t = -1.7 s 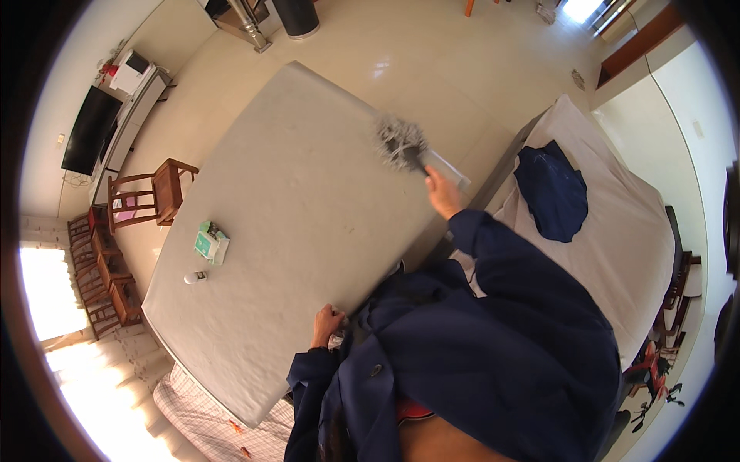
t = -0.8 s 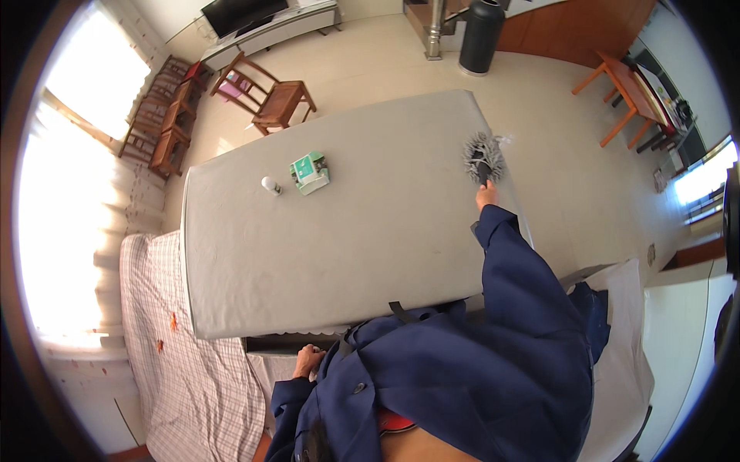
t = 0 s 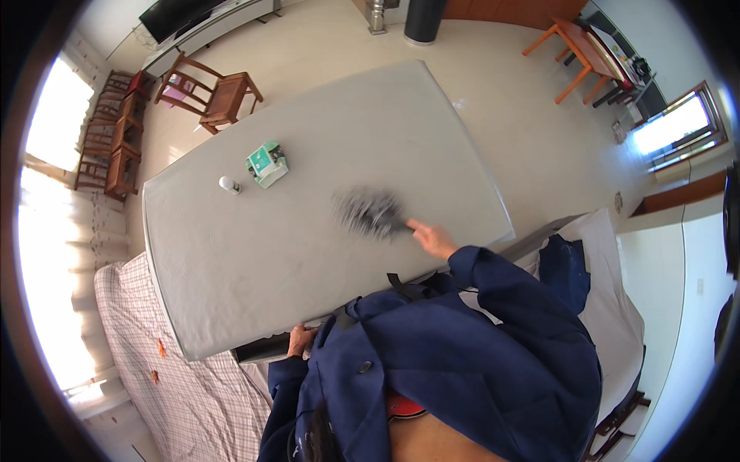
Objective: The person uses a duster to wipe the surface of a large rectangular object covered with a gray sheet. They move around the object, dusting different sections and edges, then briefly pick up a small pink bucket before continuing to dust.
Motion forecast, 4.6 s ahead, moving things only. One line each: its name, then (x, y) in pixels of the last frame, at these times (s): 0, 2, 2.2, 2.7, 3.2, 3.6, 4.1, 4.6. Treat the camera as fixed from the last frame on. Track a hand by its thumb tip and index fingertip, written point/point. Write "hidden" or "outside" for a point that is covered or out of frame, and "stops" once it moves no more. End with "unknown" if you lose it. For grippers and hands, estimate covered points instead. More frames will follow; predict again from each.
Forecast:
gray fluffy duster with black handle: (376, 216) (532, 199) (514, 172) (480, 185) (489, 198) (510, 131) (570, 189) (568, 192)
small checkered gray cloth: hidden (389, 303) (439, 288) (446, 276) (458, 267) (466, 261) hidden hidden
left hand: (317, 330)/(308, 329) (401, 279)/(387, 280) (453, 268)/(440, 266) (466, 264)/(458, 257) (488, 237)/(468, 228) (481, 246)/(450, 239) (486, 238)/(472, 246) (470, 233)/(465, 231)
right hand: (415, 234)/(409, 222) (540, 227)/(540, 221) (533, 206)/(531, 197) (509, 201)/(505, 197) (506, 198)/(503, 195) (522, 153)/(519, 153) (575, 204)/(573, 206) (574, 211)/(573, 213)

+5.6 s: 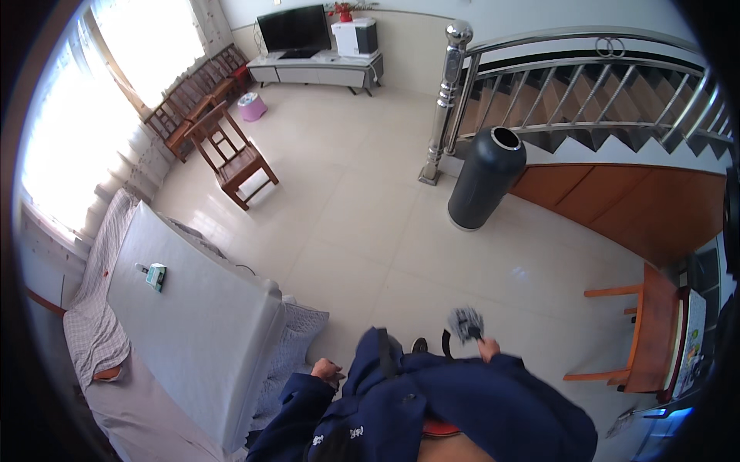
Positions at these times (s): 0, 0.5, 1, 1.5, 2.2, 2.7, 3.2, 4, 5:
gray fluffy duster with black handle: (468, 327) (391, 219) (387, 160) (299, 101) (303, 86) (278, 76) (274, 82) (261, 81) (296, 86)
small pink plastic stool with cartoon top: (251, 107) (251, 107) (251, 107) (251, 107) (251, 107) (251, 107) (249, 109) (260, 89) (336, 52)
small checkered gray cloth: hidden hidden (297, 204) (278, 180) (254, 100) (248, 96) (248, 112) (249, 91) (326, 52)
left hand: (342, 367)/(336, 368) (331, 308)/(327, 313) (303, 193)/(297, 200) (275, 175)/(276, 178) (253, 97)/(254, 100) (246, 95)/(247, 97) (249, 109)/(248, 112) (255, 89)/(255, 92) (333, 50)/(332, 51)
right hand: (477, 341)/(481, 345) (416, 224)/(419, 225) (399, 160)/(405, 164) (316, 100)/(320, 101) (310, 82)/(312, 83) (281, 69)/(283, 69) (269, 72)/(270, 73) (252, 76)/(252, 79) (285, 83)/(280, 85)

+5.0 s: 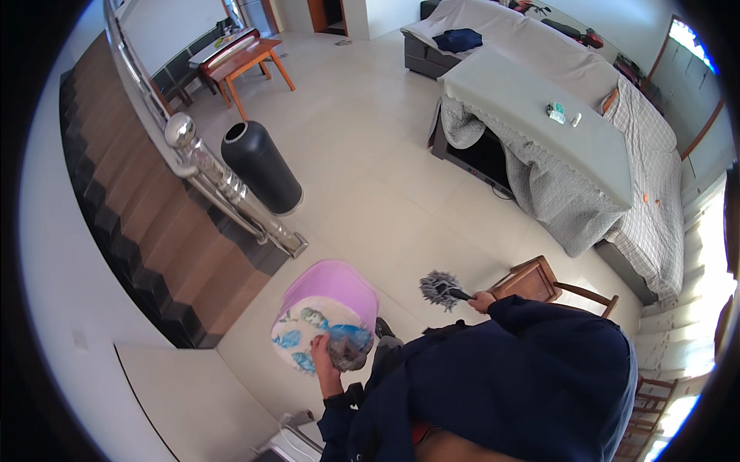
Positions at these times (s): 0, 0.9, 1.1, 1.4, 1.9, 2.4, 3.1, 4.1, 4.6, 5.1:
gray fluffy duster with black handle: (445, 290) (411, 158) (398, 127) (408, 112) (426, 79) (426, 56) (420, 36) (419, 32) (421, 29) (407, 34)
small pink plastic stool with cartoon top: (326, 316) (318, 111) (317, 96) (329, 80) (357, 53) (359, 43) (371, 25) (398, 16) (408, 20) (407, 36)
small checkered gray cloth: (348, 349) (311, 127) (313, 105) (329, 86) (354, 57) (358, 46) (368, 27) (392, 17) (400, 15) (405, 31)
left hand: (328, 337)/(330, 339) (308, 114)/(308, 116) (311, 95)/(312, 97) (328, 76)/(329, 79) (355, 50)/(353, 53) (359, 40)/(357, 43) (371, 25)/(368, 26) (398, 16)/(396, 17) (406, 20)/(405, 21) (403, 34)/(403, 34)
right hand: (469, 302)/(477, 306) (425, 167)/(433, 173) (412, 135)/(418, 141) (416, 116)/(420, 124) (427, 83)/(430, 89) (429, 59)/(431, 63) (419, 38)/(421, 41) (410, 29)/(408, 30) (412, 24)/(412, 26) (402, 24)/(400, 24)

